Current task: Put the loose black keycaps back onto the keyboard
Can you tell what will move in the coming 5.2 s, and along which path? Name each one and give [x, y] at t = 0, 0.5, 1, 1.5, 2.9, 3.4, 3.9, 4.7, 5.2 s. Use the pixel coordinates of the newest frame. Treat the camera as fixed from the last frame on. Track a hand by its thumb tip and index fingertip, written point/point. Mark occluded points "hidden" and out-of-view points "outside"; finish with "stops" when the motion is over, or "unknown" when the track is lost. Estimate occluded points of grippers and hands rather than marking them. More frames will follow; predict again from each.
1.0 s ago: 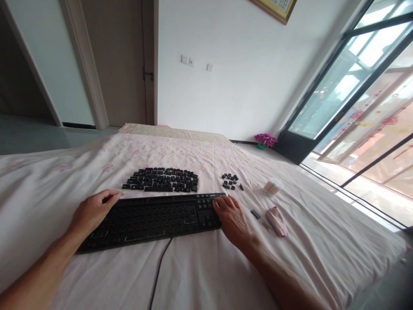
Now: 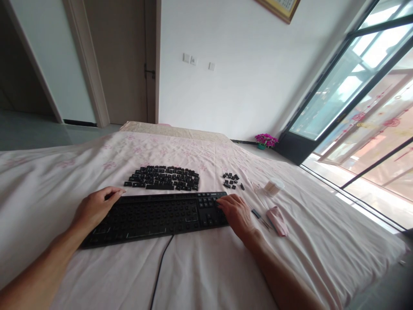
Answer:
black keycap: [230, 174] [230, 174] [230, 174] [230, 174] hidden hidden hidden [224, 199] [221, 202]
right hand: [220, 205]/[216, 202] [219, 206]/[214, 203] [224, 212]/[213, 204] [234, 214]/[217, 199] [228, 173]/[227, 172] [226, 172]/[227, 173] [227, 171]/[227, 172] [225, 201]/[223, 198] [223, 204]/[220, 201]

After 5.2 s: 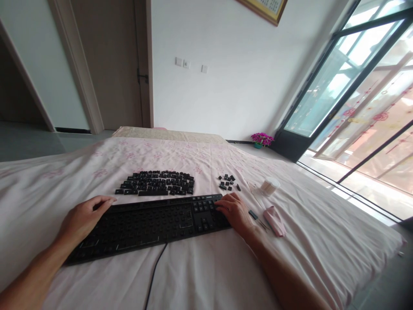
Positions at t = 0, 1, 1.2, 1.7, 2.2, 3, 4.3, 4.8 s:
right hand: [218, 207]/[215, 204] [223, 210]/[213, 206] [224, 212]/[213, 207] [228, 211]/[215, 205] [225, 216]/[210, 208] [232, 191]/[228, 189] [228, 173]/[227, 173] [227, 174]/[226, 174]

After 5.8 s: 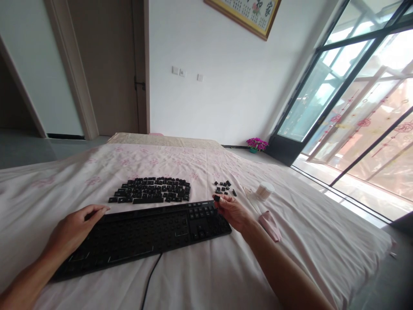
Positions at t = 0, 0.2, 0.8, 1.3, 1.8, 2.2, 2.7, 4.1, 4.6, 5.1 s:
black keycap: [217, 198] [218, 200] [219, 204] [218, 208] [216, 210] [215, 210] [215, 210] hidden hidden hidden
right hand: [218, 200]/[214, 198] [219, 202]/[216, 200] [221, 205]/[218, 204] [219, 211]/[217, 208] [218, 212]/[215, 210] [217, 212]/[214, 212] [218, 213]/[215, 212] [229, 219]/[213, 208] [224, 207]/[218, 198] [230, 192]/[227, 189]

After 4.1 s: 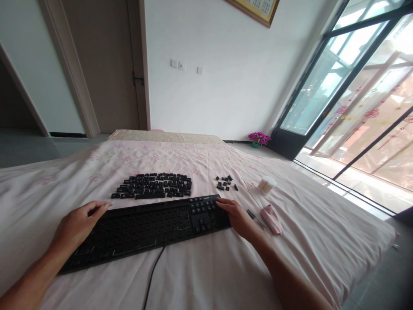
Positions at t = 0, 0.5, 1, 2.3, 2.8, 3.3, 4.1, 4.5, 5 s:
right hand: [231, 213]/[215, 202] [226, 201]/[220, 192] [232, 186]/[228, 183] [227, 195]/[222, 191] [230, 200]/[227, 200] [228, 196]/[222, 192] [224, 206]/[218, 199] [223, 205]/[220, 204] [223, 205]/[220, 204]

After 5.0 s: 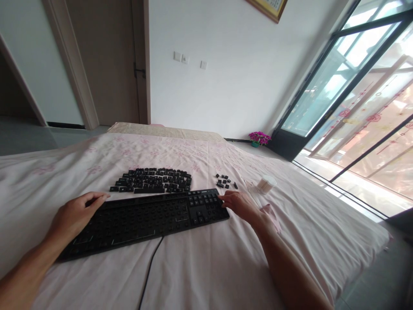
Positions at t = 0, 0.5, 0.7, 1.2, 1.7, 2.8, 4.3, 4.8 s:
black keycap: [217, 176] [217, 176] [217, 176] [217, 176] [217, 176] hidden [209, 204] [208, 203]
right hand: [223, 204]/[219, 202] [230, 204]/[223, 207] [237, 209]/[220, 206] [232, 204]/[222, 203] [222, 175]/[219, 174] [220, 177]/[219, 176] [208, 207]/[210, 208] [209, 206]/[209, 207]

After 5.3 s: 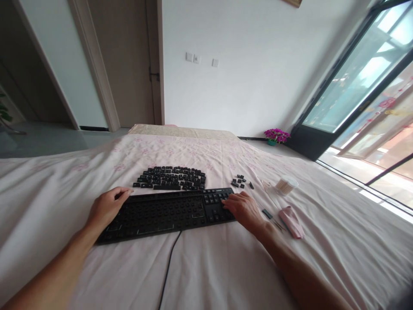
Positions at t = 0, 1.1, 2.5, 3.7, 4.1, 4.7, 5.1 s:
black keycap: [239, 176] [239, 176] [239, 176] hidden [233, 173] [230, 202] [230, 202]
right hand: [225, 205]/[225, 207] [225, 205]/[225, 206] [235, 215]/[222, 206] [240, 176]/[239, 176] [234, 175]/[233, 174] [229, 205]/[229, 206] [229, 206]/[230, 207]

